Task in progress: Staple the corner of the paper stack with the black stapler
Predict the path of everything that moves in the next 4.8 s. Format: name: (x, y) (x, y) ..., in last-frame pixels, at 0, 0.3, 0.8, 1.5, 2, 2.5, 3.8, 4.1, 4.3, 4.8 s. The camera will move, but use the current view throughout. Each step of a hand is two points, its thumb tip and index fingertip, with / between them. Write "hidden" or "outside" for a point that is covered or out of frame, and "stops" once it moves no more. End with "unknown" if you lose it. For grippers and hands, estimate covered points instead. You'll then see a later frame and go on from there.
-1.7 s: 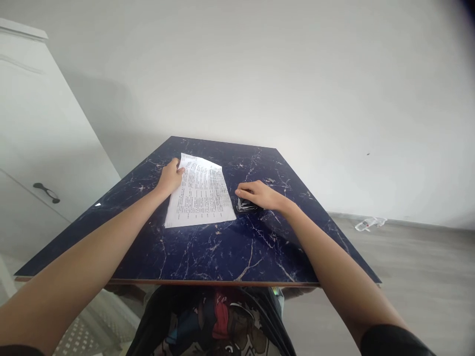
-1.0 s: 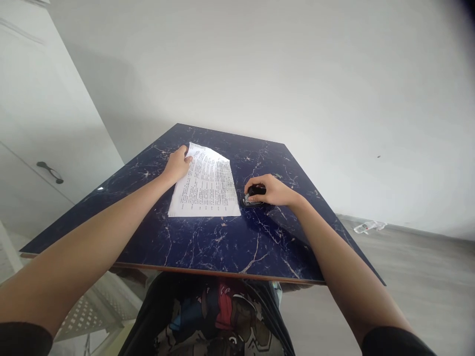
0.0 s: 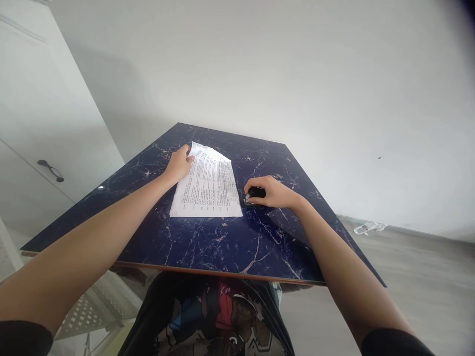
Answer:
black stapler with orange button: (256, 196) (254, 195) (256, 196) (261, 195) (271, 195) (266, 196) (261, 197) stops
left hand: (192, 157)/(193, 155) (193, 161)/(193, 158) (225, 175)/(226, 175) (247, 201)/(246, 196) (237, 193)/(237, 188) (244, 199)/(242, 196) (242, 198)/(242, 196) (242, 199)/(242, 195) (242, 198)/(241, 195) (244, 198)/(239, 188)
right hand: (251, 201)/(247, 197) (250, 198)/(242, 195) (246, 189)/(240, 184) (253, 202)/(262, 197) (266, 181)/(261, 181) (259, 178)/(248, 174) (249, 191)/(243, 195) (249, 191)/(245, 195) (247, 190)/(244, 194) (249, 186)/(240, 188)

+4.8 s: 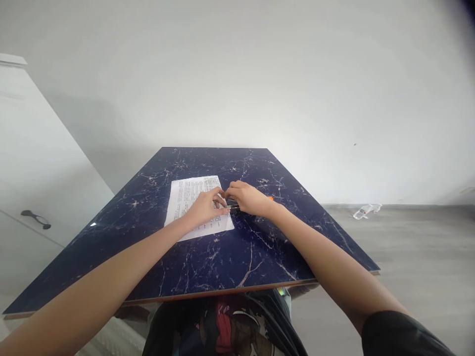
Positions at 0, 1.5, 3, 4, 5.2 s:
black stapler with orange button: (249, 207) (247, 205) (247, 207) (246, 202) (238, 208)
right hand: (235, 197)/(227, 200) (233, 208)/(229, 207) (234, 209)/(231, 210) (245, 210)/(248, 206) (235, 213)/(236, 208)

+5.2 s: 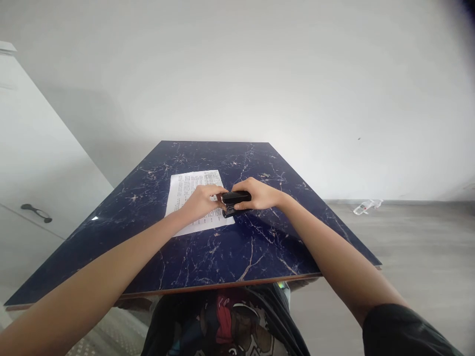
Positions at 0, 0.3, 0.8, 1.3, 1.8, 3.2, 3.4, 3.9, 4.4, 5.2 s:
stack of printed white paper: (197, 199) (197, 199) (202, 203) (204, 204) (207, 205) (205, 193) (206, 193) (207, 191) stops
black stapler with orange button: (239, 203) (238, 198) (245, 186) (250, 190) (250, 190) (249, 190) (249, 190) (244, 197) stops
left hand: (226, 203)/(230, 198) (214, 188)/(215, 183) (201, 194)/(205, 186) unknown
right hand: (235, 208)/(236, 203) (235, 205)/(235, 199) (242, 190)/(245, 188) (249, 194)/(248, 191) (248, 195)/(246, 191) (241, 195)/(245, 192) (237, 195)/(249, 195) (228, 187)/(240, 195) (238, 169)/(231, 164) (225, 185)/(220, 182)

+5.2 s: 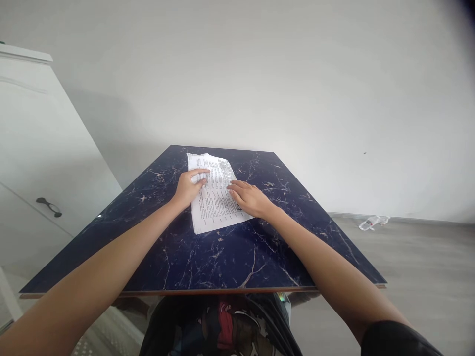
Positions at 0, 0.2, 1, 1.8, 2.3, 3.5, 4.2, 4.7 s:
stack of printed white paper: (216, 194) (216, 194) (216, 194) (215, 196) (216, 197) hidden (237, 226) (271, 225)
black stapler with orange button: (249, 205) (248, 205) (249, 205) (255, 204) (254, 205) (261, 194) (239, 210) (277, 215)
right hand: (231, 192)/(226, 188) (231, 192)/(226, 189) (229, 196)/(224, 192) (227, 203)/(227, 201) (228, 198)/(229, 200) (254, 197)/(258, 196) (240, 217)/(240, 210) (273, 210)/(272, 206)

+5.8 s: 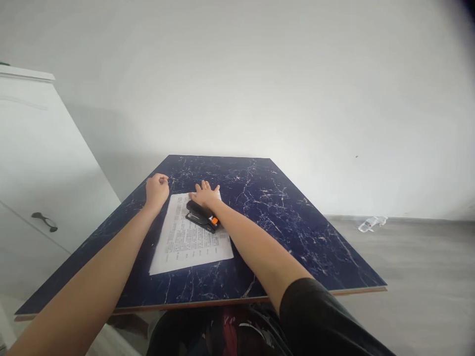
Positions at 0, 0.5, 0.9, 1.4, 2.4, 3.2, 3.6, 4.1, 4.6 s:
stack of printed white paper: (192, 232) (185, 231) (230, 231) stops
black stapler with orange button: (203, 217) (195, 217) (238, 219) (241, 218) (230, 208) stops
left hand: (165, 180)/(169, 180) (172, 177)/(177, 176) (191, 186)/(196, 188) (213, 222)/(217, 210) (213, 216)/(213, 211) stops
right hand: (190, 192)/(198, 184) (188, 203)/(178, 200) (223, 208)/(213, 202) (238, 208)/(239, 208) (241, 198)/(234, 195) (247, 207)/(232, 205) stops

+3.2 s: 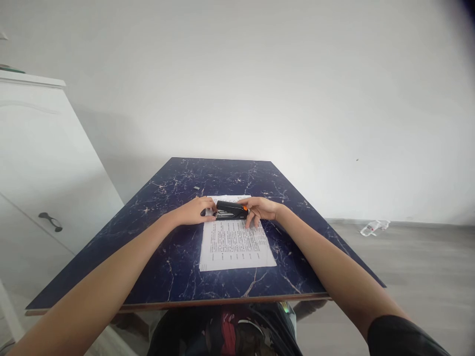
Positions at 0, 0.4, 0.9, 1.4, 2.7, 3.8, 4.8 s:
black stapler with orange button: (232, 211) (231, 211) (232, 210) (232, 211) (231, 211) (230, 196) (229, 210)
left hand: (216, 218)/(216, 214) (216, 218)/(216, 214) (216, 218)/(217, 214) (216, 218)/(216, 214) (215, 219)/(216, 214) (209, 196)/(212, 197) (220, 195)/(224, 192)
right hand: (248, 209)/(233, 207) (248, 209)/(233, 207) (248, 209)/(234, 207) (249, 209)/(234, 207) (238, 207)/(234, 211) (239, 199)/(230, 195) (229, 202)/(227, 190)

